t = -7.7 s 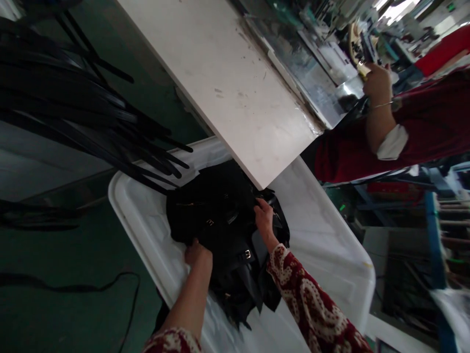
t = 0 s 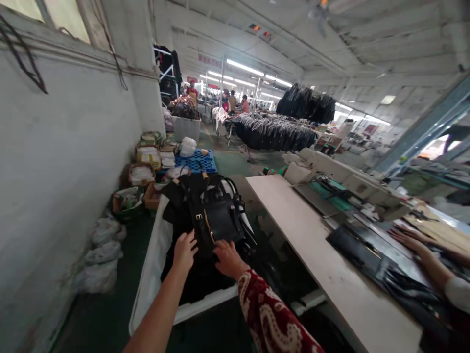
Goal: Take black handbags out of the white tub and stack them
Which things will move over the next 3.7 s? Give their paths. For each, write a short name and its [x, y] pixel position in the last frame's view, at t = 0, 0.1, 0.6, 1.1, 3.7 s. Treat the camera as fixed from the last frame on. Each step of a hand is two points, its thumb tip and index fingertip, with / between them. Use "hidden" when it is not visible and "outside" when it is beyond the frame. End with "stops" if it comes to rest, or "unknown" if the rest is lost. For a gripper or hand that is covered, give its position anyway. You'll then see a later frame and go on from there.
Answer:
bunch of black handbags with gold buckles: [213, 214] [219, 231] stops
left hand: [198, 232]/[196, 231] [210, 256]/[208, 253] outside outside outside
right hand: [220, 265]/[213, 256] [216, 306]/[209, 298] outside outside outside

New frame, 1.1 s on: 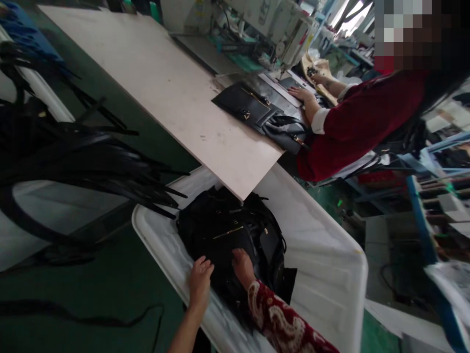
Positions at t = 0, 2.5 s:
bunch of black handbags with gold zippers: [228, 245] [241, 244]
left hand: [212, 265]/[207, 258] [227, 263]/[227, 258]
right hand: [238, 261]/[232, 253] [309, 268]/[309, 263]

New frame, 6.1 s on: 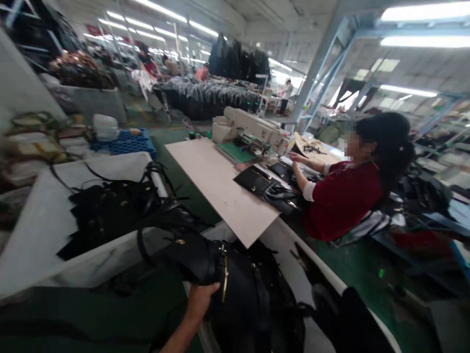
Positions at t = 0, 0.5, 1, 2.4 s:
bunch of black handbags with gold zippers: [235, 289] [137, 188] [61, 179] [177, 216]

